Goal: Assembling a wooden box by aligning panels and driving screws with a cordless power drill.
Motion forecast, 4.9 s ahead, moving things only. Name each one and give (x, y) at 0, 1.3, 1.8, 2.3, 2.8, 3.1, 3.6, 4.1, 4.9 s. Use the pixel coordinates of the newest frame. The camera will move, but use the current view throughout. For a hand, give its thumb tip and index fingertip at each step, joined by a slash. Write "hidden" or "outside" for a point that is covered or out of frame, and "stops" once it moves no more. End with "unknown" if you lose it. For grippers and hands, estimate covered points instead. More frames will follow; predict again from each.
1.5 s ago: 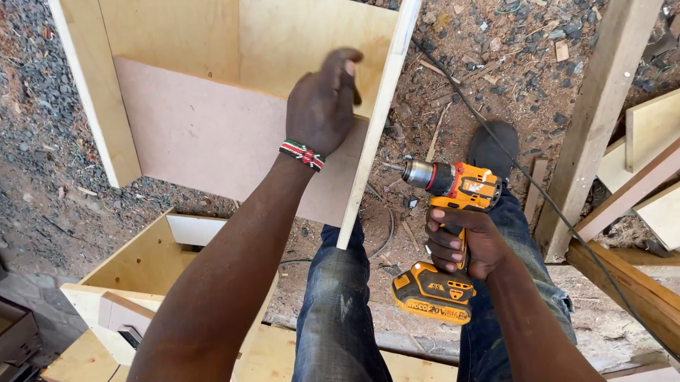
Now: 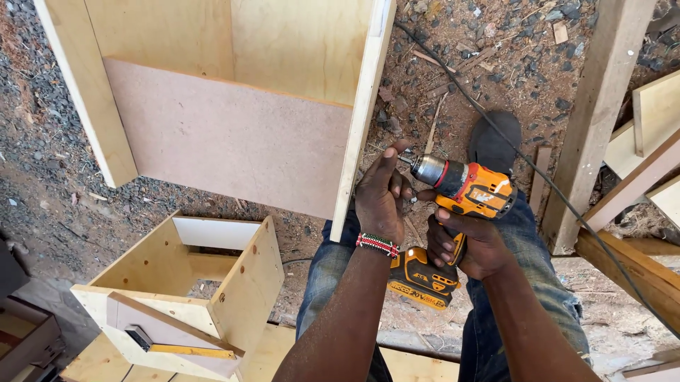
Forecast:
orange cordless drill: (457, 218) (453, 209) (452, 206) (455, 208) (453, 204) (453, 195) (461, 193) (470, 195) (467, 190)
plywood box frame with pinkish panel: (228, 106) (228, 106) (228, 106) (228, 106) (227, 118) (234, 114) (223, 119) (230, 120) (234, 117)
left hand: (391, 153)/(402, 144) (387, 141)/(406, 139) (386, 138)/(405, 138) (352, 159)/(366, 139) (327, 80)/(330, 73) (344, 86)/(348, 76) (350, 61)/(346, 77) (384, 149)/(348, 122) (386, 149)/(346, 122)
right hand: (440, 209)/(436, 229) (437, 205)/(426, 215) (434, 204)/(422, 211) (439, 207)/(420, 210) (443, 199)/(438, 212) (447, 191)/(441, 204) (455, 184)/(450, 198) (461, 186)/(456, 200) (452, 188)/(451, 201)

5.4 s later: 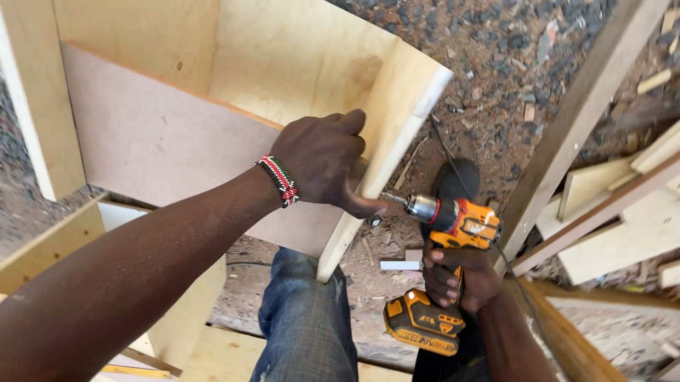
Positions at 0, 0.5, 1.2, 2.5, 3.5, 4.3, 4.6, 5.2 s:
orange cordless drill: (450, 255) (446, 259) (446, 259) (446, 258) (434, 253) (431, 249) (411, 261) (417, 334)
plywood box frame with pinkish panel: (223, 125) (219, 122) (216, 123) (215, 121) (216, 122) (218, 122) (208, 134) (206, 152)
left hand: (383, 223)/(336, 175) (376, 220)/(341, 168) (377, 220)/(341, 168) (377, 219)/(339, 168) (376, 219)/(339, 168) (378, 216)/(343, 166) (393, 206)/(361, 141) (283, 258)/(293, 276)
right hand: (433, 259)/(430, 268) (431, 258)/(426, 268) (430, 260)/(427, 271) (422, 260)/(415, 269) (411, 257)/(404, 269) (413, 252)/(398, 257) (406, 253)/(388, 257) (397, 326)/(403, 305)

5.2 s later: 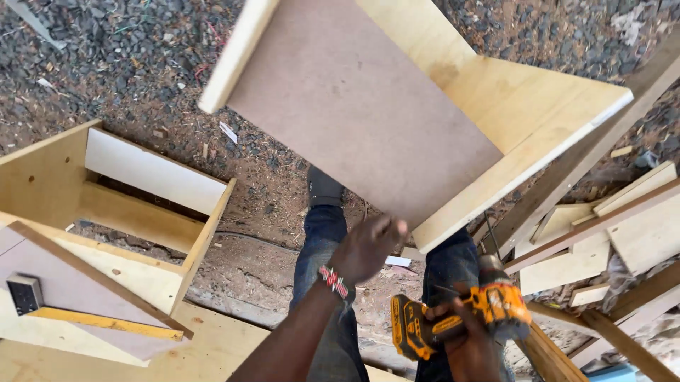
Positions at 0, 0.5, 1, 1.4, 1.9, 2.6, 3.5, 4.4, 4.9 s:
orange cordless drill: (473, 310) (331, 334) (193, 335) (99, 347) (91, 348) (80, 356) stops
plywood box frame with pinkish panel: (398, 111) (398, 111) (398, 111) (398, 111) (398, 111) (398, 111) (369, 82) (368, 175) (367, 210)
left hand: (409, 224)/(398, 243) (325, 336)/(335, 310) (176, 357)/(189, 332) (65, 366)/(87, 338) (57, 365)/(87, 357) outside (469, 215)/(431, 187) unknown
right hand: (455, 302)/(453, 286) (342, 378)/(337, 321) (346, 345)/(340, 324) (424, 290)/(422, 289) (416, 293)/(416, 291) (429, 324)/(424, 324) outside outside outside

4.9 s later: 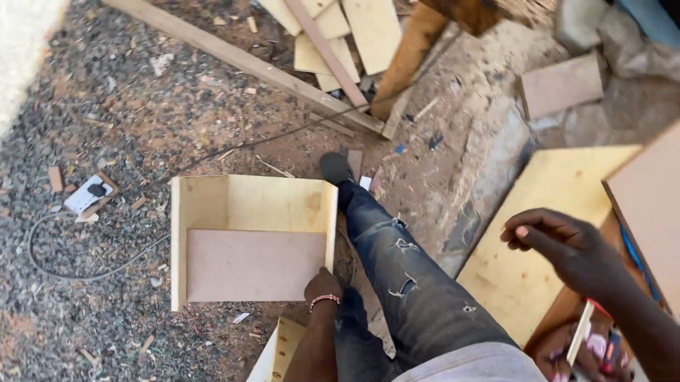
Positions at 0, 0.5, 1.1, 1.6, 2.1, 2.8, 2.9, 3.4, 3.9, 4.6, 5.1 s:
narrow pinkish MDF panel: outside outside outside outside outside outside outside outside outside (263, 285) (264, 203)
left hand: (332, 277)/(329, 276) (329, 276)/(319, 280) (348, 291)/(354, 297) outside outside outside/(343, 367) outside/(343, 375) outside outside (379, 269)/(392, 271) (324, 218)/(326, 224)
right hand: (522, 229)/(507, 230) (540, 376)/(528, 376) (488, 327)/(477, 322) outside/(381, 381) (383, 364)/(383, 359) outside/(316, 366) outside/(317, 362) outside outside (251, 252)/(274, 234) (245, 183)/(271, 181)

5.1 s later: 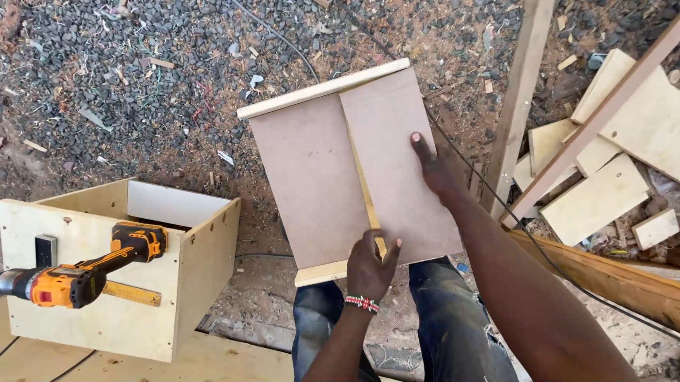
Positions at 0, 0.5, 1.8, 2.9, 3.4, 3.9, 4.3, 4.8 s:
narrow pinkish MDF panel: (402, 168) (390, 151) (396, 139) (368, 150) (377, 147) (377, 144) (375, 143) (372, 141)
left hand: (397, 241)/(386, 242) (384, 237)/(365, 213) (371, 243)/(358, 210) (371, 243)/(365, 211) stops
right hand: (412, 130)/(415, 156) (411, 140)/(413, 161) (401, 141)/(400, 158) (401, 132)/(400, 153) (400, 136)/(400, 159) (398, 134)/(400, 157) (402, 137)/(403, 159) (404, 133)/(406, 156)

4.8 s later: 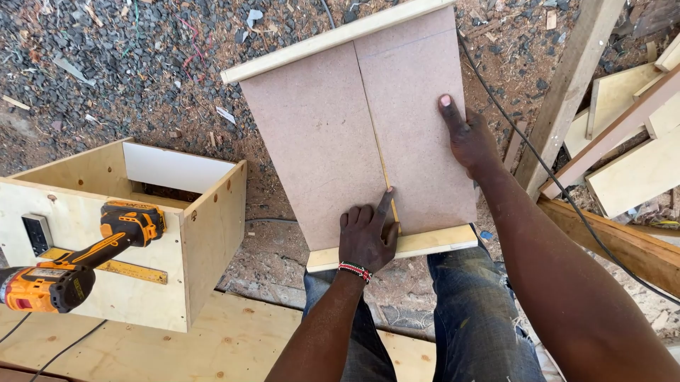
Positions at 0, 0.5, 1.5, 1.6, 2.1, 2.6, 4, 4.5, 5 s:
narrow pinkish MDF panel: (416, 125) (414, 125) (443, 129) (470, 136) (473, 189) (451, 133) (420, 120) (416, 122) (415, 122)
left hand: (397, 224)/(391, 189) (393, 225)/(384, 187) (403, 225)/(374, 182) (407, 221)/(375, 187) (426, 185)/(428, 179) (421, 120)/(418, 127) (394, 176)/(380, 132) (393, 185)/(379, 135) (396, 186)/(380, 136)
right hand: (442, 93)/(441, 122) (439, 97)/(435, 123) (490, 80)/(464, 117) (511, 80)/(488, 109) (529, 161)/(480, 167) (499, 138)/(494, 165) (463, 132)/(460, 153) (461, 133)/(459, 150) (456, 135)/(458, 147)

